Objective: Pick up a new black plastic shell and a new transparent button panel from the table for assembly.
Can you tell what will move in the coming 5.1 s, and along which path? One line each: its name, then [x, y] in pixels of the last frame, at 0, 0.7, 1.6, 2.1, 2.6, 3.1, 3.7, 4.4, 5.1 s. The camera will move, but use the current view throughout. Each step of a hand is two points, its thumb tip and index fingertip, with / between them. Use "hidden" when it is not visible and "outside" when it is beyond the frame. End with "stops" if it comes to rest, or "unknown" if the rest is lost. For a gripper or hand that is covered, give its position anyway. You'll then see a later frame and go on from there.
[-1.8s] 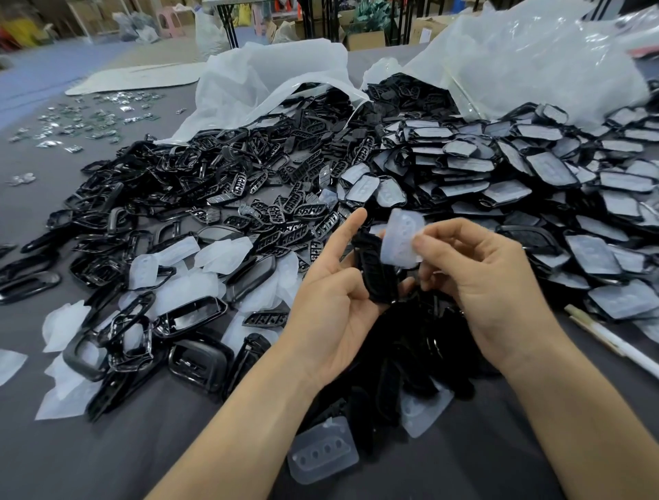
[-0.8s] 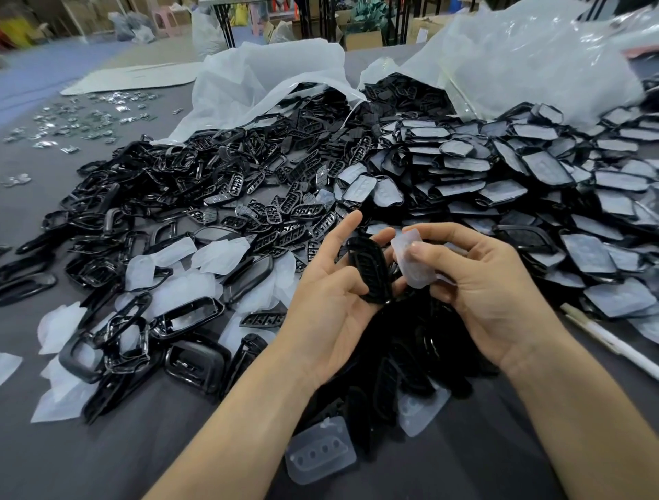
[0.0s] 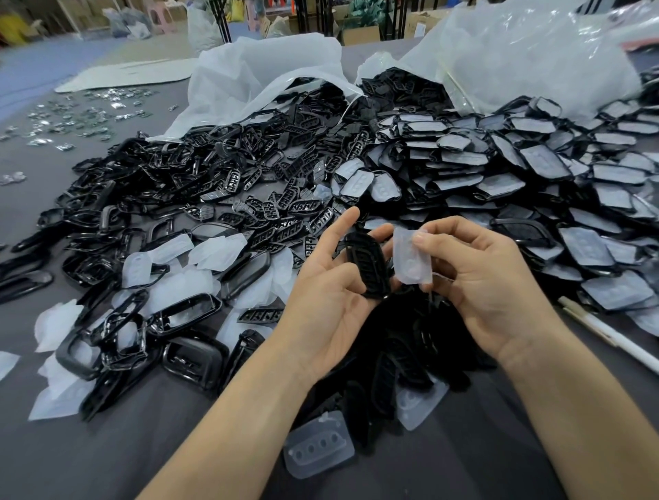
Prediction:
black plastic shell: [368, 264] [370, 277] [373, 287] [366, 281] [365, 271] [368, 271] [372, 274] [377, 272] [384, 274]
transparent button panel: [411, 256] [393, 256] [391, 249] [380, 239] [400, 242] [385, 279] [394, 268] [383, 277] [388, 277]
left hand: [375, 289]/[372, 211] [386, 258]/[396, 226] [386, 251]/[391, 257] [377, 245]/[375, 253] [361, 251]/[361, 211] [368, 268]/[378, 229] [368, 266]/[380, 224] [371, 267]/[385, 224] [379, 274]/[397, 229]
right hand: [409, 237]/[419, 239] [398, 245]/[394, 236] [408, 241]/[403, 226] [391, 265]/[391, 253] [411, 234]/[421, 218] [380, 263]/[382, 240] [394, 250]/[400, 228] [378, 260]/[386, 244] [380, 258]/[386, 246]

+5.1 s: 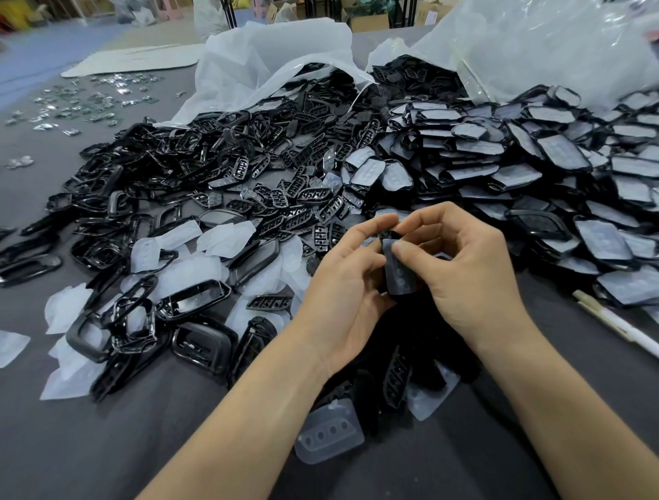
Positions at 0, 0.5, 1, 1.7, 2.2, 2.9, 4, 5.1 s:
black plastic shell: [395, 263] [399, 263] [396, 260] [410, 269] [422, 251] [423, 249] [407, 250] [405, 249]
transparent button panel: [399, 267] [399, 266] [397, 263] [411, 273] [423, 254] [422, 256] [409, 250] [405, 249]
left hand: [390, 263]/[410, 218] [399, 252]/[408, 215] [395, 255]/[402, 207] [397, 256]/[408, 207] [418, 262]/[409, 197] [406, 253]/[416, 196] [399, 242]/[405, 235] [386, 230]/[400, 234]
right hand: [392, 247]/[399, 235] [394, 247]/[399, 229] [411, 226]/[413, 216] [395, 247]/[399, 240] [414, 234]/[423, 226] [419, 230]/[421, 230] [416, 241]/[416, 230] [414, 229]/[410, 229]

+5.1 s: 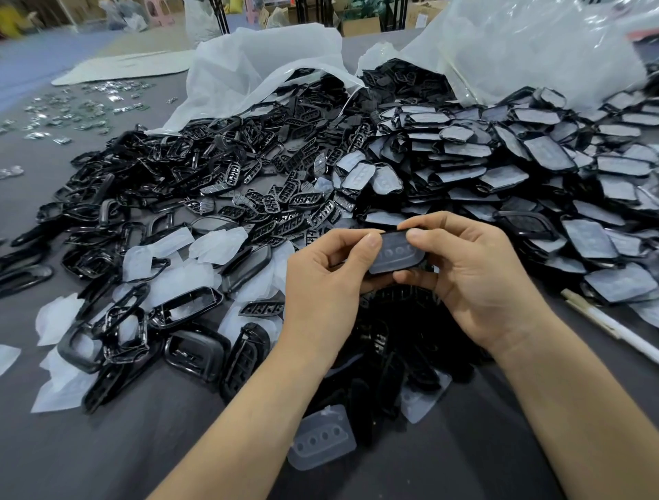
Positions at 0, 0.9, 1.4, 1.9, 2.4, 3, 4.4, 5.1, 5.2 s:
black plastic shell: [394, 253] [396, 248] [396, 249] [396, 250] [407, 254] [388, 237] [399, 234] [400, 230] [398, 225]
left hand: [375, 234]/[389, 238] [374, 239]/[390, 232] [370, 236]/[385, 241] [372, 237]/[387, 241] [411, 263]/[419, 220] [395, 252]/[406, 222] [380, 244]/[393, 226] [382, 240]/[395, 223] [387, 238]/[395, 223]
right hand: [403, 232]/[399, 232] [410, 223]/[402, 226] [427, 204]/[395, 228] [408, 229]/[397, 228] [414, 227]/[407, 224] [421, 223]/[409, 224] [431, 219]/[420, 216] [435, 217]/[434, 199] [434, 216]/[434, 196]

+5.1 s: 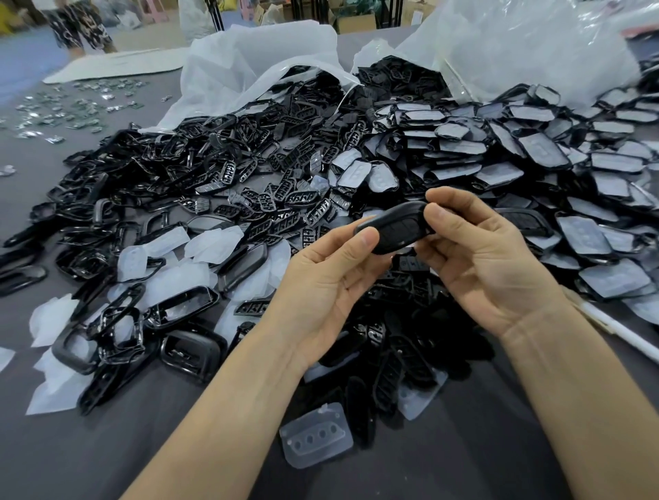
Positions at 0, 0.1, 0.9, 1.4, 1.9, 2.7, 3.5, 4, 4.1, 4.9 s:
black plastic shell: [395, 227] [394, 222] [393, 232] [385, 229] [386, 230] [397, 243] [402, 247] stops
transparent button panel: hidden hidden [391, 233] [384, 231] [385, 232] [395, 245] [400, 249] stops
left hand: [378, 238]/[391, 220] [383, 235]/[391, 220] [401, 252]/[389, 213] [391, 252]/[396, 235] [391, 254]/[398, 236] [403, 265]/[414, 243] [405, 252]/[415, 247] [385, 242]/[408, 237] [378, 238]/[402, 239] [378, 245]/[393, 258]
right hand: [430, 214]/[430, 196] [430, 213]/[430, 193] [399, 231]/[405, 201] [400, 247]/[390, 225] [395, 241]/[394, 233] [403, 221]/[395, 233] [403, 224]/[404, 239] [408, 218]/[405, 235] [410, 215]/[406, 232] [405, 216]/[410, 232]

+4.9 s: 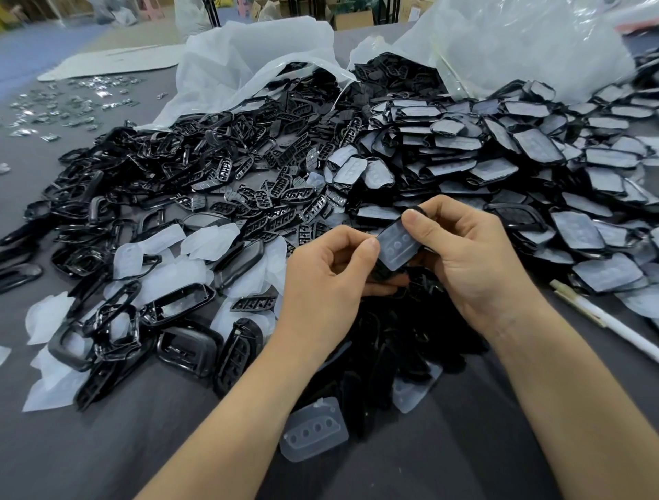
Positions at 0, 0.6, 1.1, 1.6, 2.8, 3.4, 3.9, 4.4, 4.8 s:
transparent button panel: [396, 244] [403, 242] [403, 238] [404, 233] [404, 236] [405, 238] [393, 242] [391, 241] [398, 238]
left hand: [372, 241]/[387, 254] [385, 248]/[406, 240] [385, 248]/[405, 242] [384, 245]/[407, 237] [378, 245]/[403, 240] [382, 245]/[404, 240] [370, 233]/[386, 236] [365, 229]/[389, 231] [385, 231]/[392, 212]
right hand: [398, 213]/[403, 229] [411, 206]/[397, 231] [404, 220]/[405, 228] [423, 220]/[406, 223] [408, 216]/[406, 224] [405, 213]/[402, 227] [399, 212]/[392, 225] [402, 213]/[391, 222] [403, 210]/[397, 221]

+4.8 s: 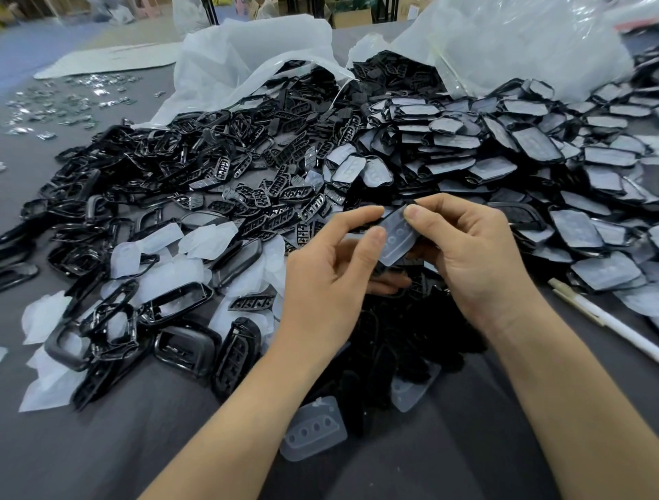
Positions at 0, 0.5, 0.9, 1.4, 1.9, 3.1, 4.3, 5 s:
black plastic shell: [396, 236] [395, 234] [399, 236] [394, 238] [389, 241] [387, 233] [390, 234] [385, 229]
transparent button panel: [396, 236] [395, 234] [399, 236] [394, 238] [387, 242] [386, 232] [389, 233] [383, 229]
left hand: [383, 229]/[391, 210] [384, 243]/[388, 189] [381, 241]/[405, 231] [389, 254]/[405, 239] [392, 256]/[400, 245] [384, 253]/[396, 238] [388, 248]/[401, 234] [380, 243]/[393, 233]
right hand: [401, 209]/[395, 219] [406, 207]/[398, 217] [402, 209]/[396, 220] [398, 215]/[395, 224] [396, 216]/[396, 222] [396, 235]/[386, 229] [406, 214]/[392, 228] [412, 210]/[390, 225]

